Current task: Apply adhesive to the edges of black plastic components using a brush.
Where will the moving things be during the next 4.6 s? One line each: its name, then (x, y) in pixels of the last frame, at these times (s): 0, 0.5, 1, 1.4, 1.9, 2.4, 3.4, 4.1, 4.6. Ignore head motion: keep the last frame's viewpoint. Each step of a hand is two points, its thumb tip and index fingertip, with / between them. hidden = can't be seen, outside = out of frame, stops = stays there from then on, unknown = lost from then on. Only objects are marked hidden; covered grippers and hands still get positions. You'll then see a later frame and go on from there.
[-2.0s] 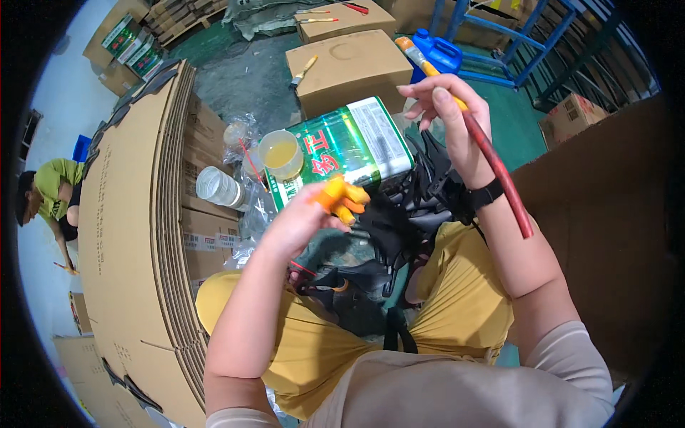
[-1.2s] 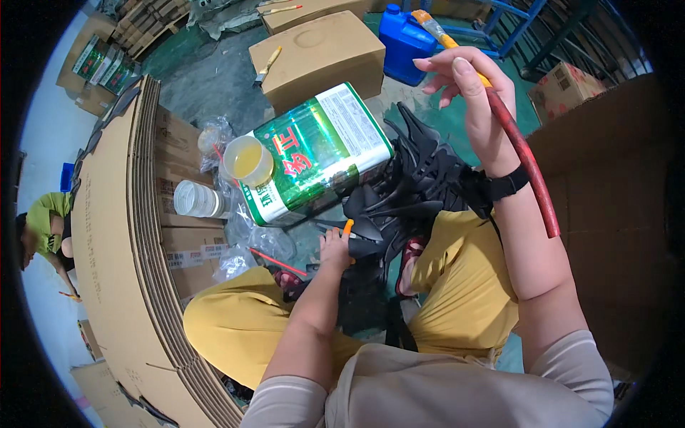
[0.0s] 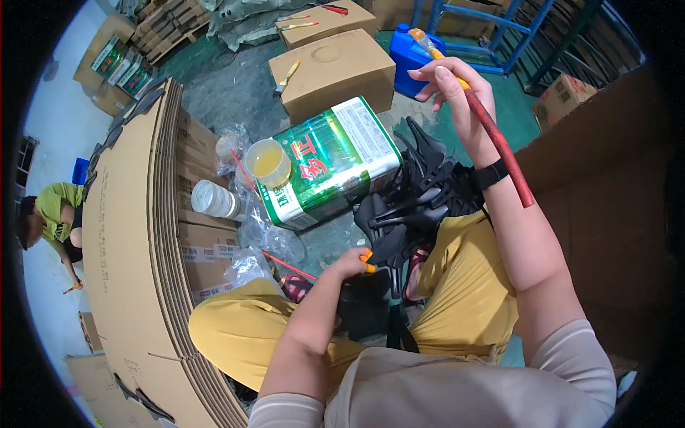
red and yellow long-handled brush: (476, 105) (481, 98) (431, 97) (361, 99) (356, 109) (322, 144) (288, 106) (297, 79) (291, 64)
pair of black plastic components: (326, 250) (334, 155) (316, 129) (314, 144) (318, 141) (286, 174) (213, 176) (218, 175) (224, 170)
left hand: (369, 269)/(370, 258) (325, 202)/(337, 193) (297, 177)/(299, 152) (286, 187)/(280, 159) (305, 213)/(308, 171) (291, 185)/(271, 155) (208, 184)/(202, 166) (212, 180)/(205, 163) (219, 175)/(212, 156)
right hand: (439, 69)/(425, 73) (448, 61)/(431, 65) (382, 63)/(366, 74) (325, 92)/(325, 98) (312, 97)/(313, 95) (278, 146)/(276, 133) (265, 129)/(268, 130) (274, 104)/(275, 109) (258, 88)/(263, 95)

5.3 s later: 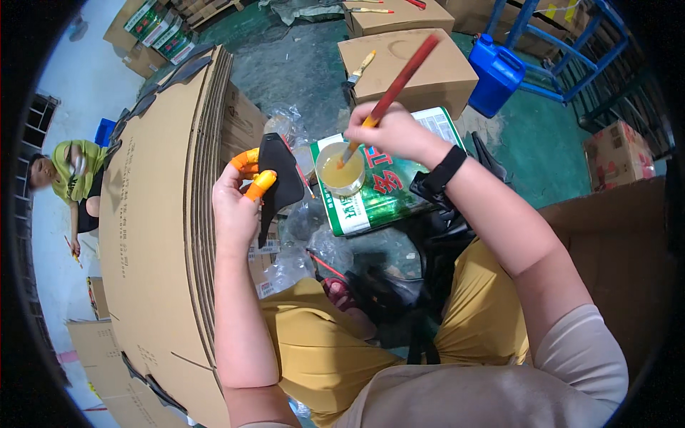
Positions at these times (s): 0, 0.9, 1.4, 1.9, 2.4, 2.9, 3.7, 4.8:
red and yellow long-handled brush: (379, 111) (429, 69) (429, 78) (444, 63) (429, 78) (450, 78) (441, 100) (430, 126)
pair of black plastic components: (278, 180) (302, 171) (299, 169) (301, 173) (286, 173) (277, 163) (274, 163) (243, 167)
left hand: (273, 178)/(263, 154) (290, 168)/(285, 141) (288, 161)/(283, 138) (279, 161)/(280, 140) (259, 158)/(264, 137) (240, 146)/(256, 130) (246, 140)/(258, 123) (211, 140)/(220, 121)
right hand: (349, 135)/(358, 138) (374, 75)/(370, 92) (374, 93)/(373, 107) (389, 73)/(383, 89) (382, 96)/(375, 110) (391, 71)/(379, 83) (387, 90)/(371, 97) (390, 147)/(387, 163)

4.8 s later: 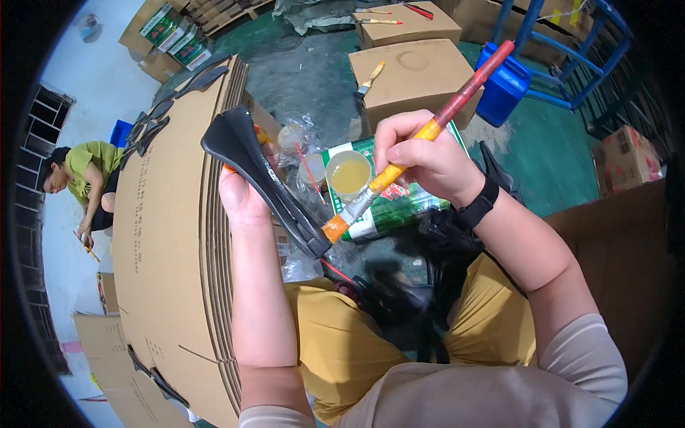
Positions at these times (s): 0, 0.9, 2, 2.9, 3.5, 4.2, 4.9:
red and yellow long-handled brush: (424, 135) (436, 148) (441, 121) (451, 86) (474, 104) (455, 105) (452, 101)
pair of black plastic components: (257, 171) (236, 168) (245, 163) (260, 126) (293, 127) (272, 125) (269, 127)
left hand: (227, 146)/(237, 129) (204, 163)/(204, 152) (209, 167)/(209, 152) (251, 162)/(227, 133) (279, 150)/(261, 120) (265, 163)/(237, 134) (230, 172)/(222, 155)
right hand: (388, 154)/(386, 168) (396, 155)/(387, 163) (395, 128)/(388, 131) (404, 90)/(397, 102) (414, 105)/(403, 112) (413, 97)/(399, 110) (417, 90)/(406, 101)

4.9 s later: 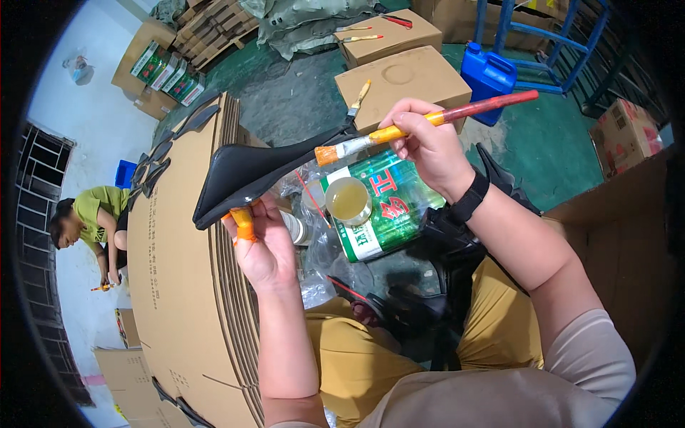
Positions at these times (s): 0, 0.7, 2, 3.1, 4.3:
red and yellow long-handled brush: (432, 120) (439, 121) (461, 140) (356, 213) (388, 156)
pair of black plastic components: (262, 169) (259, 168) (258, 170) (306, 153) (343, 131)
left hand: (232, 216)/(222, 201) (227, 213)/(227, 199) (235, 213)/(236, 199) (302, 172)/(275, 157) (365, 181)/(334, 155)
right hand: (397, 115)/(388, 127) (399, 115)/(389, 128) (396, 133)/(390, 137) (339, 187)/(346, 178) (353, 134)/(392, 116)

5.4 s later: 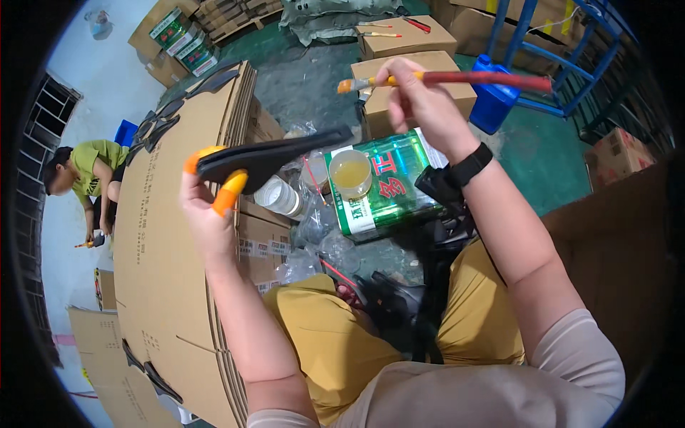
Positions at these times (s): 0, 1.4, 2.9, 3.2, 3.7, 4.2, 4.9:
red and yellow long-handled brush: (433, 77) (435, 74) (442, 81) (429, 84) (385, 122) (417, 91) (421, 98)
pair of black plastic components: (262, 158) (318, 136) (285, 146) (284, 151) (263, 153) (272, 157) (295, 157)
left hand: (244, 178)/(219, 149) (311, 149)/(303, 126) (262, 167)/(240, 146) (260, 171)/(238, 148) (233, 168)/(221, 153) (236, 164)/(231, 149) (246, 159)/(250, 142)
right hand: (395, 65)/(382, 89) (407, 68)/(396, 79) (408, 78)/(403, 88) (389, 85)/(387, 97) (360, 139)/(365, 140) (381, 101)/(384, 114) (370, 103)/(373, 116)

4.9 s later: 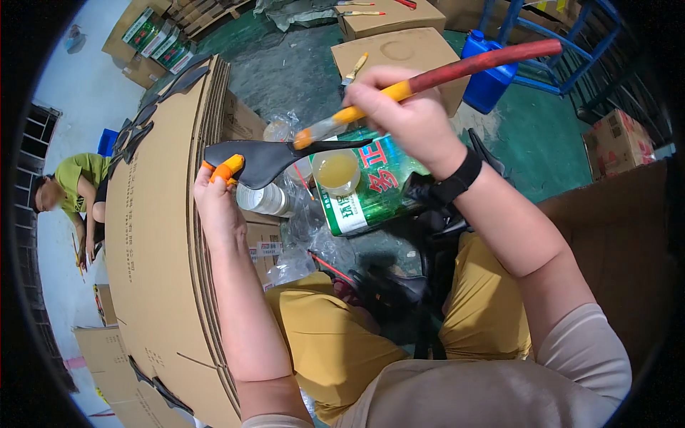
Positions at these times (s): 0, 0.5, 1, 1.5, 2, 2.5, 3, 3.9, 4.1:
red and yellow long-handled brush: (415, 85) (432, 81) (446, 87) (447, 83) (464, 69) (468, 83) (477, 74) (466, 71) (484, 62)
pair of black plastic components: (273, 158) (277, 158) (275, 162) (262, 165) (250, 184) (247, 187) (249, 187) (317, 205) (319, 200)
left hand: (219, 168)/(222, 148) (224, 166)/(225, 148) (218, 172)/(220, 151) (209, 177)/(209, 156) (181, 223)/(169, 185) (184, 224)/(165, 186) (182, 228)/(164, 187) (288, 268)/(284, 264) (296, 257)/(284, 265)
right hand: (352, 95)/(357, 110) (370, 93)/(372, 106) (389, 98)/(392, 106) (399, 94)/(400, 109) (432, 64)/(428, 81) (425, 82)/(421, 99) (423, 81)/(422, 98) (427, 74)/(423, 92) (456, 55)/(451, 72)

